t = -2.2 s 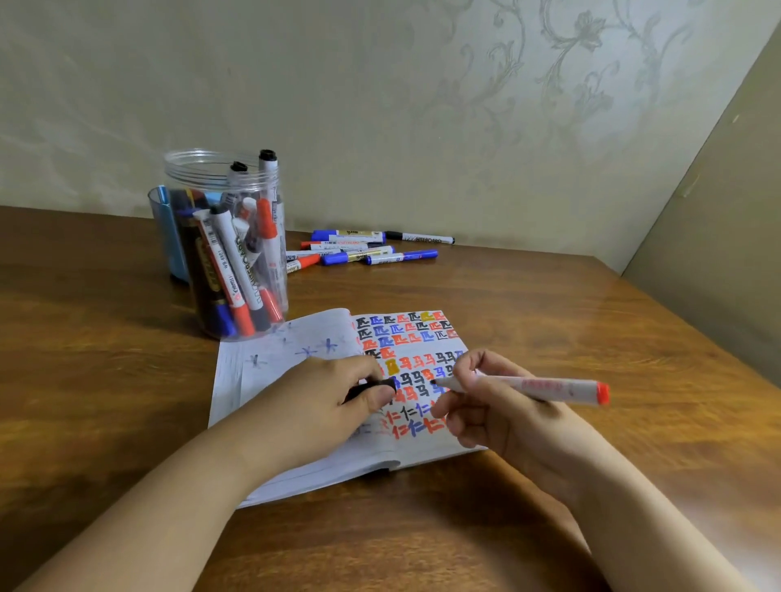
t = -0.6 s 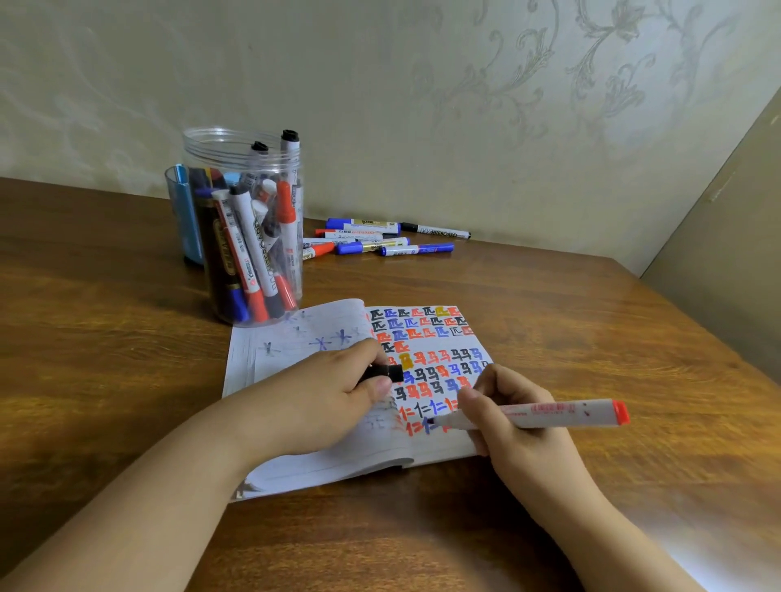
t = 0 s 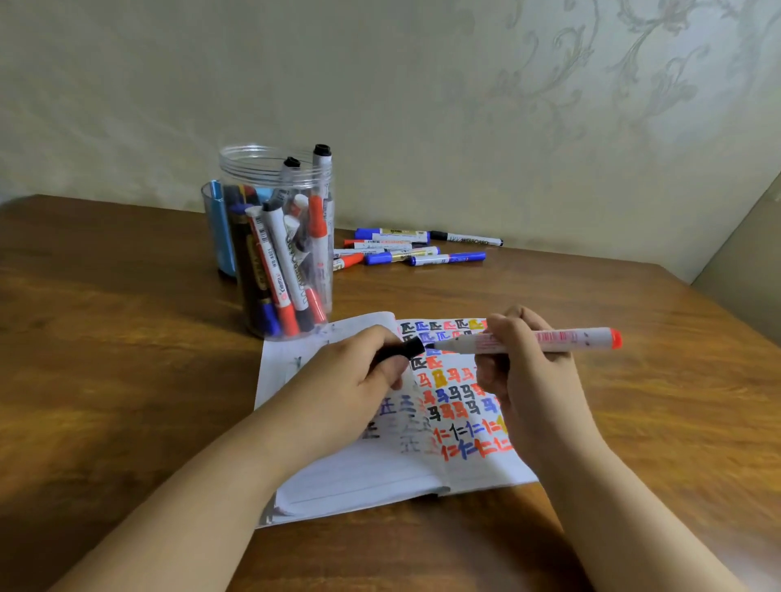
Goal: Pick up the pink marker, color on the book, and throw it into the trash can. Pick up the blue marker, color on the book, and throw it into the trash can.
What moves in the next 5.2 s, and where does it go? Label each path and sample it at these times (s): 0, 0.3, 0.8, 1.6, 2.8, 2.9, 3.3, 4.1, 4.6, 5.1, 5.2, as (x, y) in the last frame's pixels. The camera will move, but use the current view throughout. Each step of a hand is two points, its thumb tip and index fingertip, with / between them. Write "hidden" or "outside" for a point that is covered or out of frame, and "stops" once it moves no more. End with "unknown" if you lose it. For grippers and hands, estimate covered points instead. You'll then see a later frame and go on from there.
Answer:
white marker with pink end: (527, 342) (514, 346) (518, 358) outside hidden hidden hidden hidden hidden hidden hidden
black marker cap: (400, 350) (417, 366) (425, 378) hidden hidden hidden hidden hidden hidden hidden hidden
slim blue and white marker: (447, 259) (447, 259) (447, 259) (447, 259) (447, 259) (447, 259) (447, 259) (435, 269) (488, 313) (444, 390) (436, 385)
left hand: (408, 349)/(416, 358) (431, 371)/(444, 363) (439, 381)/(448, 361) unknown
right hand: (484, 321)/(505, 346) (469, 329)/(501, 357) (464, 343)/(501, 368) unknown

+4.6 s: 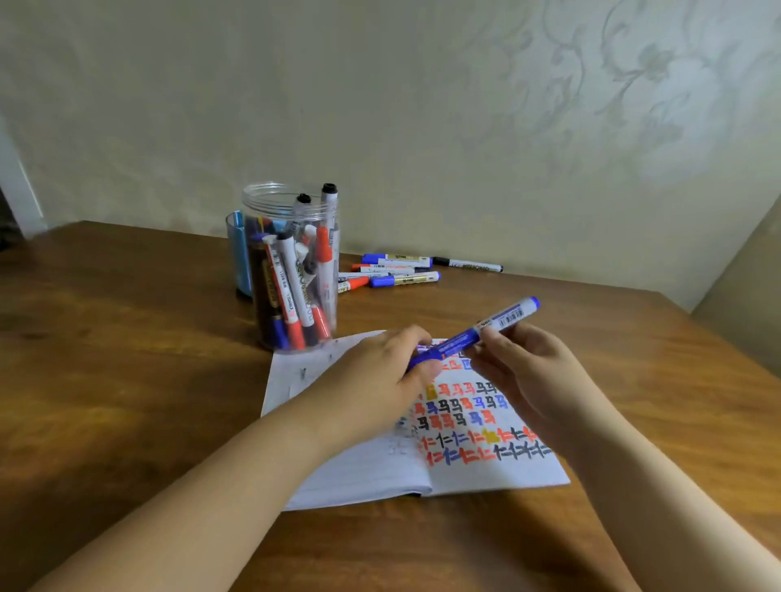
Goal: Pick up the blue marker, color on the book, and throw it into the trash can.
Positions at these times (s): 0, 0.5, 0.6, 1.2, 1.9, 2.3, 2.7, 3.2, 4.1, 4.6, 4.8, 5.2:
slim blue and white marker: (476, 333) (436, 407) (429, 401) (474, 428) (514, 445) (550, 449) (546, 458) (530, 460) (528, 364) (494, 360) (492, 357) (501, 357)
slim blue marker cap: hidden hidden hidden hidden (400, 404) (399, 421) (403, 433) (402, 435) (388, 383) (387, 380) (395, 387) (400, 386)
left hand: (444, 355)/(440, 337) (431, 405)/(426, 404) (424, 398)/(420, 403) (414, 411)/(418, 414) (418, 402)/(427, 388) (420, 423)/(430, 396) (430, 435)/(427, 418) (428, 436)/(429, 420) (405, 381)/(415, 368) (408, 376)/(416, 358) (416, 387)/(424, 368) (417, 383)/(424, 360)
right hand: (483, 329)/(469, 333) (426, 431)/(420, 397) (433, 410)/(418, 386) (419, 429)/(429, 433) (477, 405)/(473, 366) (461, 423)/(475, 435) (448, 444)/(472, 456) (437, 456)/(468, 473) (444, 357)/(460, 372) (438, 349)/(459, 370) (429, 348)/(455, 371) (452, 341)/(477, 369)

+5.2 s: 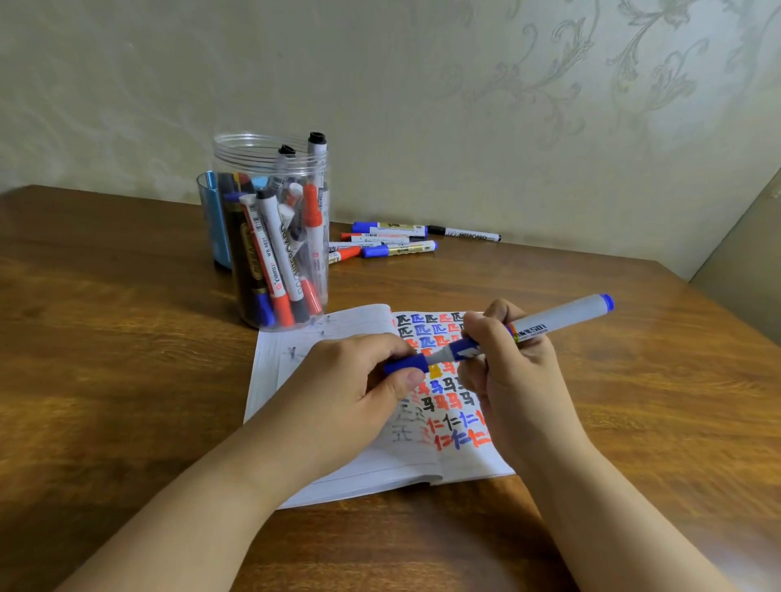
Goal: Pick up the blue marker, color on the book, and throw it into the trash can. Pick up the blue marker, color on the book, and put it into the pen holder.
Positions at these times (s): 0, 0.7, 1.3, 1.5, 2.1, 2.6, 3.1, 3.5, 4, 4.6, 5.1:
slim blue and white marker: (517, 331) (477, 338) (359, 79) (351, 132) hidden hidden hidden hidden hidden hidden hidden
slim blue marker cap: (405, 365) (396, 359) (275, 109) (266, 181) hidden hidden hidden hidden hidden hidden hidden
thick blue marker with gold label: (400, 248) (400, 248) (400, 248) (400, 248) (400, 248) (400, 248) (400, 248) (400, 248) (400, 248) (392, 261) (438, 352)
left hand: (425, 362)/(431, 335) (414, 356)/(422, 349) (255, 265)/(254, 228) (227, 264)/(231, 252) unknown
right hand: (462, 314)/(493, 344) (419, 317)/(424, 345) (413, 41)/(410, 49) (409, 63)/(398, 90) unknown

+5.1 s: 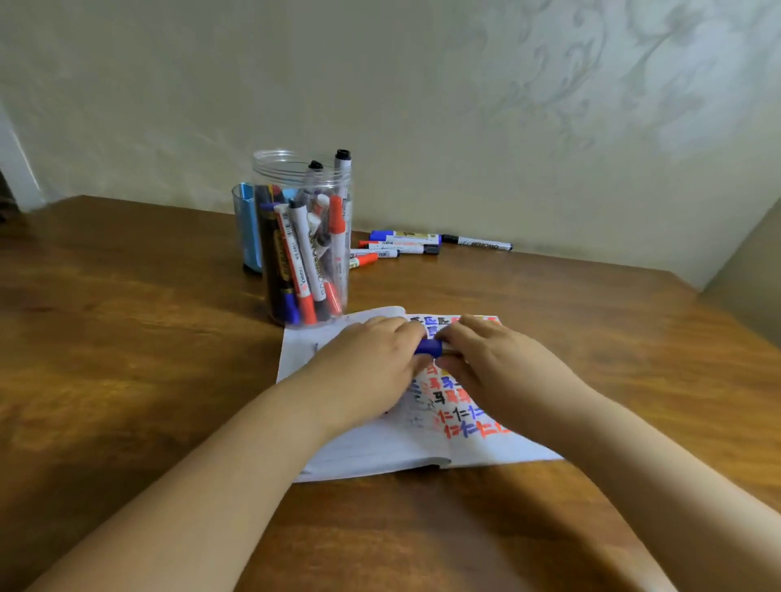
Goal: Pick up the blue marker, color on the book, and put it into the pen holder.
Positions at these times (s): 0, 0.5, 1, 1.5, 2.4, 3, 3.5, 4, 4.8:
thick blue marker with gold label: (449, 349) (461, 385) (467, 393) (531, 433) (548, 376) (549, 421) (536, 431) (548, 426) (563, 343)
thick blue marker cap: (428, 348) (442, 380) (437, 384) (418, 375) (422, 385) (415, 387) (413, 385) (412, 385) (406, 354)
left hand: (431, 346)/(427, 331) (456, 380)/(456, 375) (451, 379)/(440, 390) (442, 371)/(437, 352) (446, 389)/(445, 372) (439, 386)/(433, 377) (434, 383)/(428, 375) (434, 381)/(427, 375) (435, 352)/(435, 331)
right hand: (434, 349)/(434, 337) (448, 401)/(450, 403) (437, 393)/(440, 332) (495, 381)/(483, 384) (494, 382)/(510, 388) (472, 411)/(506, 427) (458, 422)/(494, 440) (468, 411)/(508, 435) (485, 329)/(506, 343)

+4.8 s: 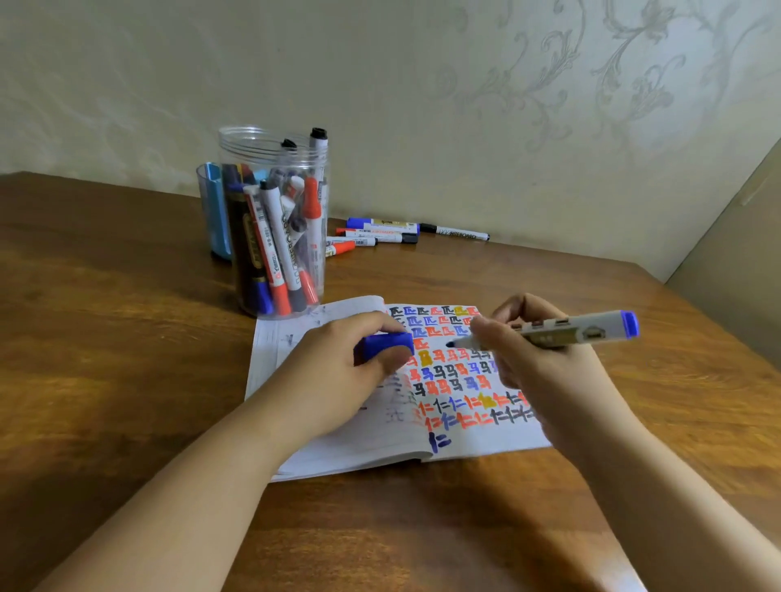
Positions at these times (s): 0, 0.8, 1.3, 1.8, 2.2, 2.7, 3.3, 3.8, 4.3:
thick blue marker with gold label: (547, 333) (483, 318) (464, 329) (455, 323) (409, 293) (347, 66) (284, 138) (291, 123) (297, 111)
thick blue marker cap: (387, 345) (391, 342) (398, 339) (391, 338) (347, 309) (284, 103) hidden hidden hidden
left hand: (416, 343)/(417, 321) (409, 339)/(415, 330) (409, 341)/(416, 331) (404, 331)/(408, 331) (366, 304)/(370, 279) (282, 223)/(278, 203) (281, 254)/(267, 214) (276, 255)/(256, 201) (280, 260)/(246, 194)
right hand: (468, 319)/(489, 333) (440, 308)/(469, 327) (434, 310)/(461, 337) (424, 298)/(426, 343) (443, 270)/(430, 299) (388, 46)/(396, 51) (282, 106)/(278, 93) (303, 76)/(294, 84) (317, 56)/(308, 70)

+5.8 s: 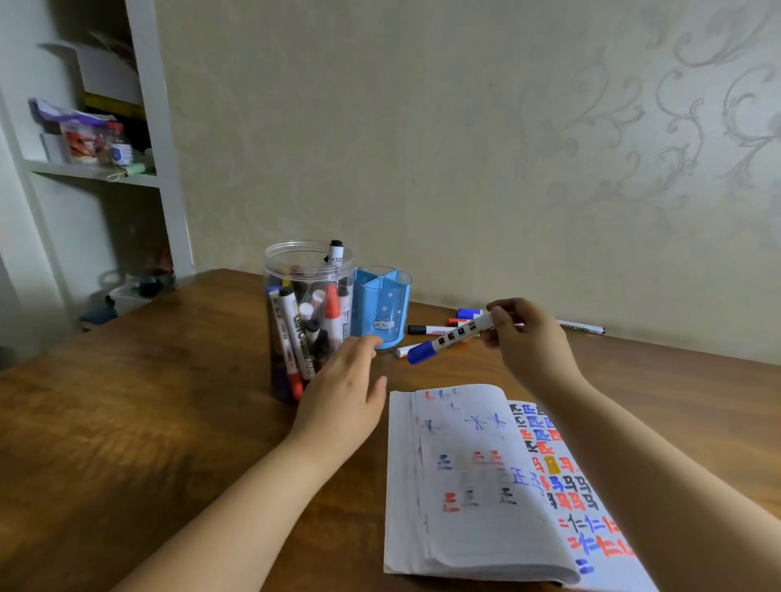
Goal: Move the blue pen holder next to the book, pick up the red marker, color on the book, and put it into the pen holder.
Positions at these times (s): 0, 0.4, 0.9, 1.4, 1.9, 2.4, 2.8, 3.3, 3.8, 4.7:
thick blue marker with gold label: (456, 334) (478, 343) (509, 339) (488, 406) (484, 297) (452, 338) stops
thick blue marker cap: (421, 353) (444, 358) (472, 345) (444, 423) (447, 326) hidden hidden hidden hidden hidden
blue pen holder: (381, 308) (383, 293) (398, 296) (418, 368) (421, 371) (414, 366) stops
white marker with red cap: (412, 350) (412, 350) (412, 350) (412, 350) (412, 350) (412, 350) (412, 350) (507, 360) (718, 447) (580, 483)
left hand: (385, 370)/(380, 327) (399, 309)/(389, 279) (399, 280)/(395, 280) (418, 343)/(416, 341) (408, 362)/(402, 327) (474, 405)/(472, 393) (498, 396)/(499, 382) (493, 391)/(496, 377) (538, 432)/(543, 411) (555, 470)/(541, 483)
right hand: (498, 307)/(485, 309) (516, 317)/(505, 317) (560, 325)/(542, 331) (541, 373)/(524, 387) (524, 256)/(517, 246) (510, 313)/(502, 292) (517, 364)/(498, 344) (519, 364)/(511, 355) (639, 408)/(607, 388) (563, 493)/(540, 480)

